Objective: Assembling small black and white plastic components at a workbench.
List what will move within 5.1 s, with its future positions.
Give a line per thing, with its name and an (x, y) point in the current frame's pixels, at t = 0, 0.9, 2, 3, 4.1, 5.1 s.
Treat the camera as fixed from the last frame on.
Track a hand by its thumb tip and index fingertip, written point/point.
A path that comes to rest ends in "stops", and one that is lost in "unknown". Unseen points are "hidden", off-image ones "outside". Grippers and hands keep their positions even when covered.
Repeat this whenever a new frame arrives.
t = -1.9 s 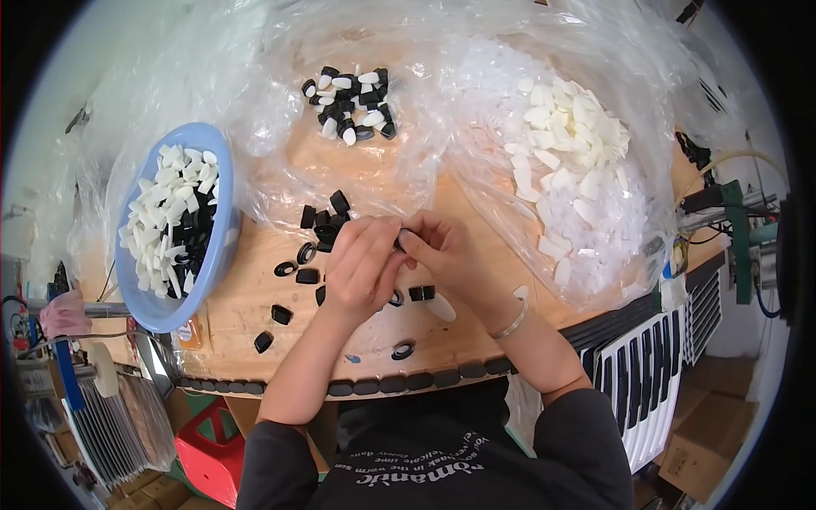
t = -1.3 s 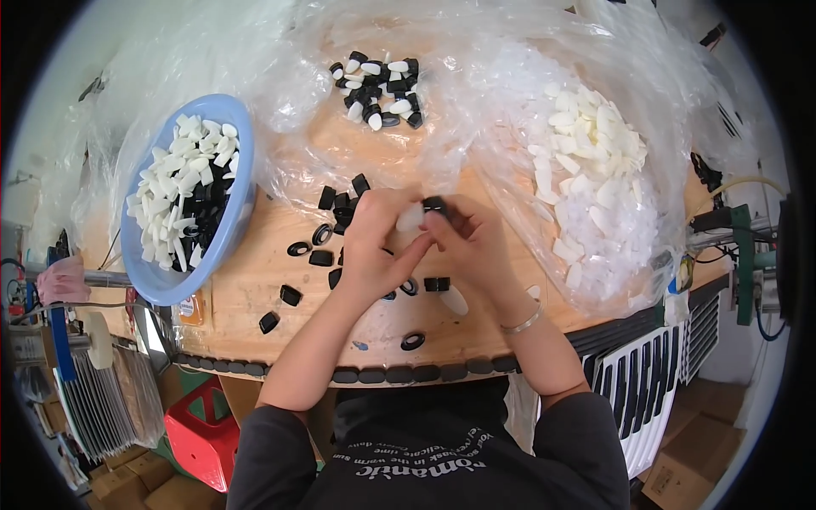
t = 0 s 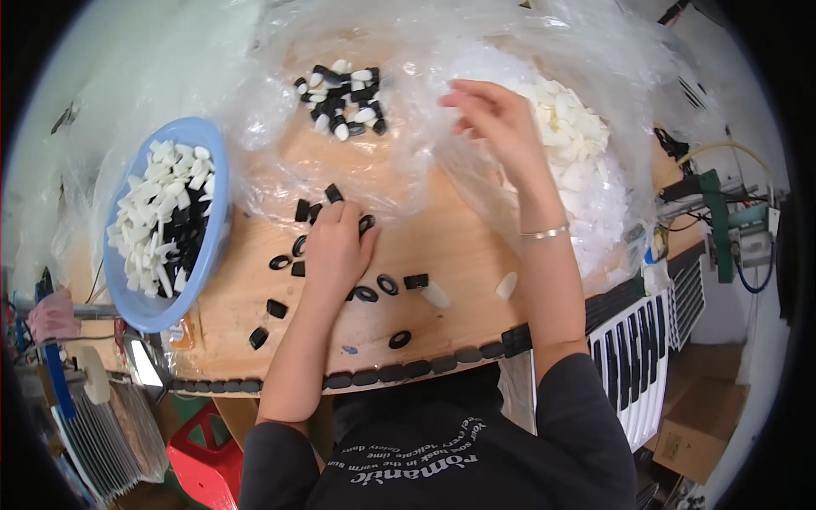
black oval plastic ring: (366, 223) (380, 210) (393, 207) (389, 209) (393, 208) (392, 226)
left hand: (372, 230)/(359, 217) (383, 225)/(374, 193) (378, 222)/(375, 211) (363, 216)/(366, 214) (383, 229)/(381, 224) (383, 241)/(383, 234)
right hand: (456, 96)/(451, 84) (409, 203)/(410, 188) (395, 220)/(388, 198) (390, 227)/(417, 191) (399, 222)/(400, 200) (397, 245)/(402, 223)

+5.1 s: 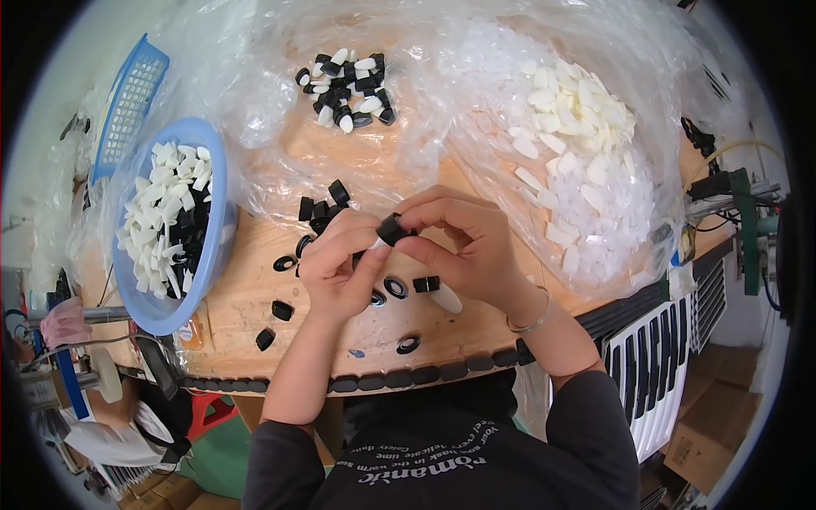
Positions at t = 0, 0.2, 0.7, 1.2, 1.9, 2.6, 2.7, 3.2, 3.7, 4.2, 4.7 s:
black oval plastic ring: (391, 229) (391, 231) (392, 236) (388, 233) (391, 225) (319, 208) (325, 212) (369, 217) (386, 224) (390, 226) (393, 240)
white plastic tab: hidden (395, 230) (394, 234) (393, 230) (391, 224) (320, 208) (327, 212) (369, 217) (385, 224) hidden hidden
small translucent plastic insert: hidden hidden hidden hidden hidden hidden hidden hidden (410, 217) (391, 231) (396, 242)
left hand: (384, 245)/(383, 238) (383, 241)/(382, 231) (380, 247)/(385, 233) (385, 240)/(386, 228) (380, 238)/(372, 206) (340, 225)/(306, 184) (344, 228)/(313, 188) (380, 232)/(362, 195) (389, 236)/(372, 205) (390, 238)/(375, 207) (393, 246)/(377, 215)
right hand: (397, 251)/(401, 228) (397, 249)/(397, 229) (400, 251)/(400, 235) (399, 248)/(398, 233) (391, 242)/(402, 216) (562, 171)/(563, 167) (568, 192)/(571, 187) (569, 178)/(567, 167) (427, 202)/(439, 191) (398, 238)/(406, 238) (403, 248)/(406, 249)

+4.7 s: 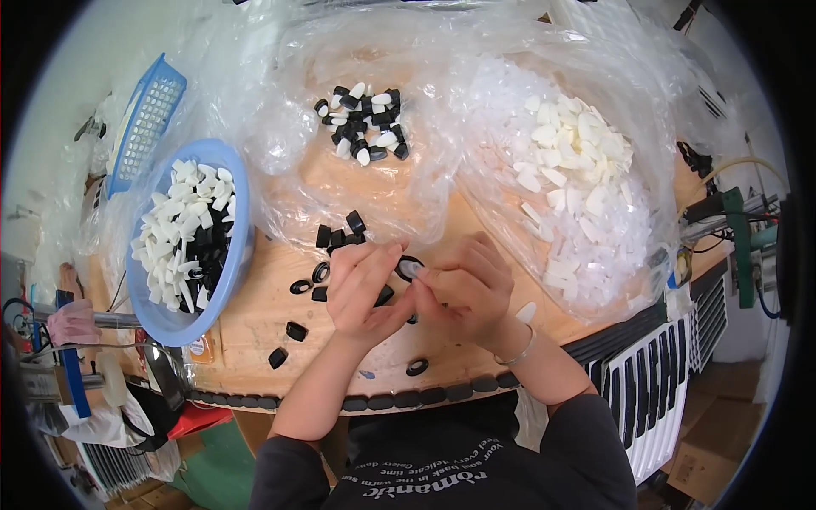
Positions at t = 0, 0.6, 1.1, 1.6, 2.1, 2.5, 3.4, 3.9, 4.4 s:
black oval plastic ring: (409, 268) (410, 280) (407, 275) (371, 243) (386, 239) (408, 245) (425, 268) (430, 228) (428, 232)
white plastic tab: hidden hidden hidden (369, 241) (384, 238) hidden hidden (409, 235) (410, 244)
left hand: (408, 273)/(397, 244) (411, 281)/(400, 253) (410, 275)/(408, 251) (376, 253)/(363, 221) (387, 253)/(374, 216) (400, 259)/(404, 223) (422, 280)/(430, 242) (392, 243)/(394, 237) (374, 227)/(371, 225)
right hand: (419, 275)/(423, 275) (419, 280)/(410, 250) (405, 274)/(399, 263) (452, 183)/(446, 184) (491, 157)/(491, 156) (431, 228)/(427, 219) (426, 261)/(415, 235) (432, 236)/(422, 214) (424, 226)/(423, 211)

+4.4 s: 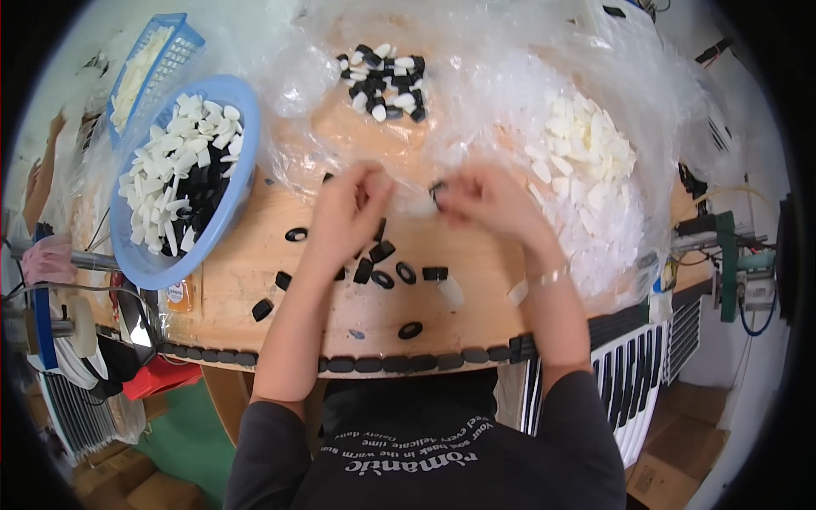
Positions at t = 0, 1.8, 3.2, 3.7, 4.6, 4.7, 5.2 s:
black oval plastic ring: (435, 274) (426, 221) (422, 200) (428, 212) (431, 208) (432, 210) (435, 219)
white plastic tab: hidden (432, 217) (443, 194) (446, 220) (446, 209) (448, 211) (445, 217)
left hand: (386, 182)/(382, 180) (430, 235)/(423, 192) (406, 208)/(410, 204) (406, 207)/(406, 207) (417, 204)/(418, 204) (417, 215)/(419, 213) (411, 222)/(418, 215)
right hand: (437, 187)/(434, 174) (446, 214)/(441, 204) (432, 215)/(437, 191) (424, 228)/(423, 188) (433, 220)/(447, 193) (431, 224)/(452, 198) (432, 231)/(450, 212)

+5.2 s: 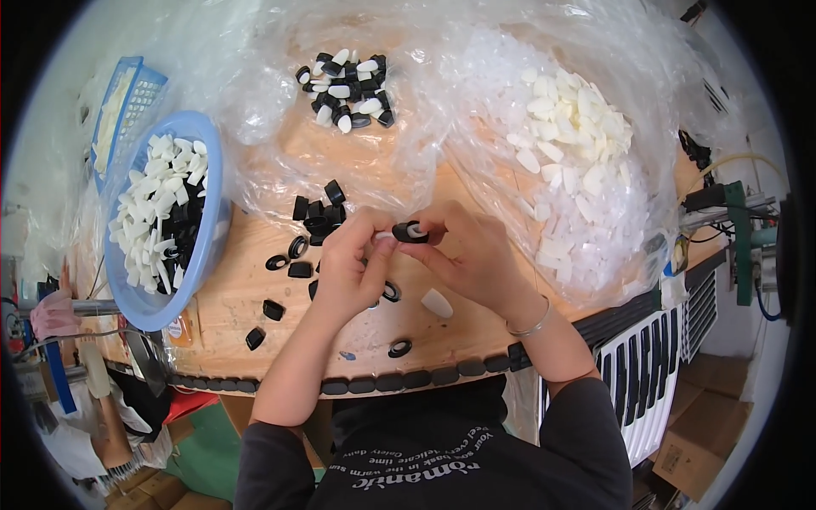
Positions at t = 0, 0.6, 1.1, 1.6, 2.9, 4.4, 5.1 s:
black oval plastic ring: (409, 232) (410, 229) (405, 233) (406, 237) (399, 237) (385, 238) (390, 236)
white plastic tab: (417, 231) (410, 231) (405, 232) (404, 235) (400, 237) (385, 238) (390, 236)
left hand: (386, 237)/(391, 229) (394, 243)/(399, 228) (393, 242)/(402, 224) (400, 247)/(401, 226) (392, 241)/(390, 221) (388, 250)/(375, 219) (396, 249)/(376, 219)
right hand: (406, 247)/(421, 225) (407, 248)/(418, 232) (408, 252)/(410, 239) (408, 252)/(410, 240) (412, 250)/(411, 242) (545, 204)/(547, 192) (476, 195)/(481, 188)

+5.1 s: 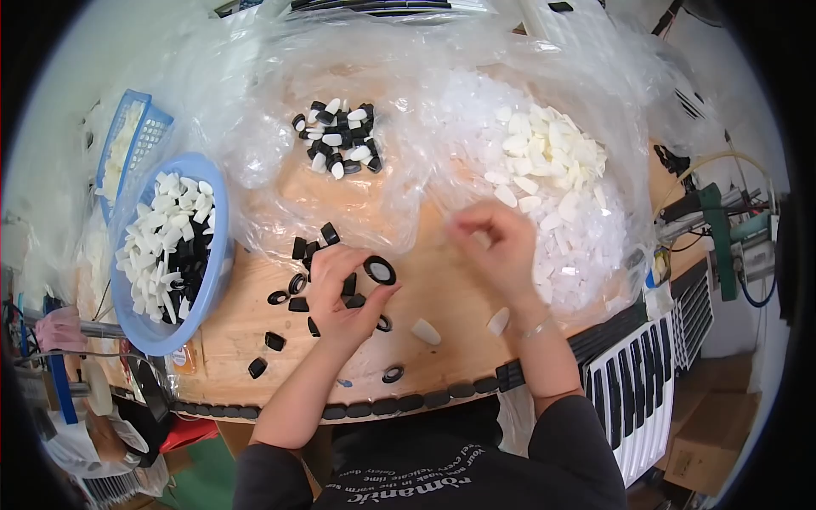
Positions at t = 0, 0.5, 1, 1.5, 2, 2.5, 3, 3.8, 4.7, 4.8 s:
black oval plastic ring: (379, 270) (387, 274) (377, 271) (389, 275) (393, 283) (352, 260) (344, 255) (391, 267) (411, 247) (411, 245)
white plastic tab: (379, 270) (385, 275) hidden hidden hidden (352, 259) (342, 255) hidden (390, 254) (385, 253)
small translucent plastic insert: (440, 236) (397, 273) (379, 274) hidden hidden hidden hidden hidden hidden hidden
left hand: (385, 282)/(366, 255) (396, 284)/(372, 259) (383, 282)/(363, 258) (398, 282)/(376, 254) (399, 289)/(385, 267) (361, 267)/(343, 246) (354, 265)/(333, 236) (395, 278)/(382, 250) (375, 260)/(376, 263) (369, 257)/(371, 265)
right hand: (454, 230)/(458, 223) (398, 279)/(407, 276) (390, 292)/(390, 282) (395, 279)/(385, 264) (391, 284)/(383, 270) (404, 274)/(396, 258) (495, 171)/(492, 168) (394, 261)/(392, 251) (410, 247)/(402, 232) (409, 247)/(401, 233)

